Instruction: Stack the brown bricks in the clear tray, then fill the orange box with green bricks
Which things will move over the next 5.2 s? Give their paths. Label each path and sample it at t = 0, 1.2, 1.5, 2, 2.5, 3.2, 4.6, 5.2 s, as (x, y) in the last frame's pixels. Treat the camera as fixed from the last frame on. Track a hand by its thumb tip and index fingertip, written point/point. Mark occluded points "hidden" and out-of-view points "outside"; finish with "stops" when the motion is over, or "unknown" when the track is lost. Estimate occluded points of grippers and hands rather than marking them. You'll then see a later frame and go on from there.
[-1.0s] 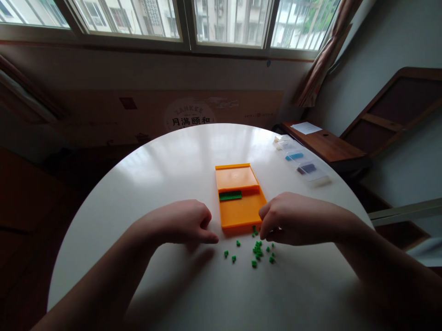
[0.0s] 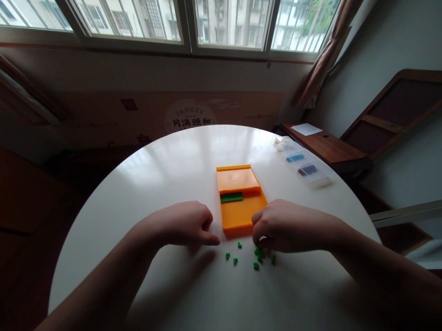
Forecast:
left hand: (219, 243)/(198, 242) (218, 243)/(201, 243) (219, 243)/(200, 242) (220, 244)/(200, 244) (225, 252)/(203, 248) (225, 251)/(205, 251) (220, 249)/(204, 251) (221, 250)/(203, 251)
right hand: (268, 243)/(270, 250) (278, 246)/(270, 252) (271, 254)/(264, 261) (276, 237)/(269, 246) (274, 245)/(270, 252) (270, 250)/(266, 258) (258, 250)/(254, 255) (251, 205)/(246, 207)

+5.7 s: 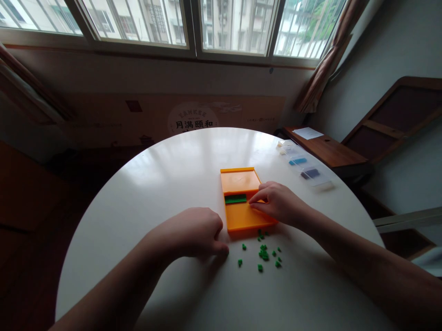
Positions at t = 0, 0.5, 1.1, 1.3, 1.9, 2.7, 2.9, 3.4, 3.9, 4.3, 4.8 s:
right hand: (253, 205)/(249, 206) (250, 205)/(246, 207) (261, 200)/(256, 205) (263, 196)/(257, 199) (264, 197)/(263, 200) (260, 203)/(256, 207) (259, 202)/(253, 205) (259, 204)/(256, 206) (259, 200)/(253, 201) (255, 197)/(247, 197) (255, 197)/(247, 197)

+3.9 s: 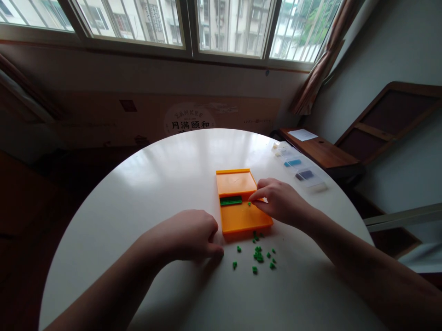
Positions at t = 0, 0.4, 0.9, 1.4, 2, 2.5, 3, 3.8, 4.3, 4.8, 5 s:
small green brick: (249, 204) (243, 200) stops

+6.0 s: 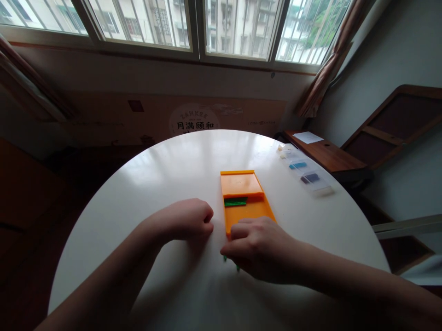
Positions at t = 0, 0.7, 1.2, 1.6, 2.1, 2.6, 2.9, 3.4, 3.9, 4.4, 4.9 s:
small green brick: (224, 257) (241, 219) (249, 200) (251, 203) (247, 201) (247, 199) stops
left hand: (208, 228)/(201, 234) (190, 177)/(184, 187) (186, 176)/(183, 185) (191, 177)/(186, 184) (193, 178)/(188, 187) stops
right hand: (235, 253)/(230, 260) (230, 245)/(232, 249) (252, 201)/(250, 202) (257, 204)/(250, 204) (251, 201)/(251, 204) (250, 198)/(251, 202) (250, 198)/(251, 202) (250, 199)/(250, 203) (251, 199)/(250, 203) (250, 198)/(251, 202) (260, 194)/(257, 197)

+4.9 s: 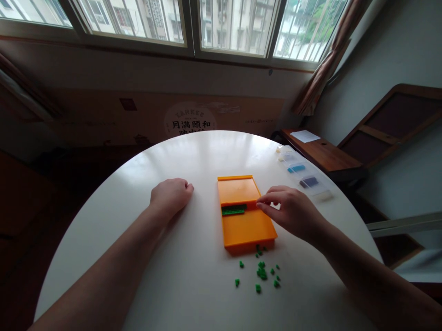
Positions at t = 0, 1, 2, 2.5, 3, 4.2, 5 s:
small green brick: hidden (265, 279) (257, 219) (253, 219) (253, 219) (253, 219) (248, 213)
small green brick: (258, 289) (258, 289) (258, 289) (258, 289) (259, 289) (258, 212) (256, 220)
right hand: (260, 205)/(256, 207) (274, 271)/(271, 285) (262, 218)/(257, 222) (258, 218)/(252, 219) (269, 290)/(269, 294) (264, 213)/(259, 215) (253, 213)/(251, 213)

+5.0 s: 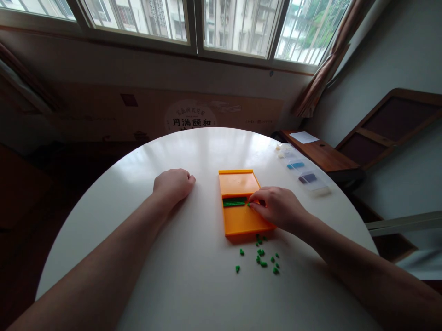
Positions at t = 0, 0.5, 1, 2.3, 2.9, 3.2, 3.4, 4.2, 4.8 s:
small green brick: (255, 210) (254, 215) (250, 270) stops
right hand: (253, 204)/(250, 204) (259, 216)/(254, 217) (257, 264)/(259, 267) (253, 202)/(250, 203) (252, 203)/(248, 205) (252, 204)/(248, 206) (252, 204)/(247, 206) (253, 198)/(250, 200) (250, 201)/(250, 203)

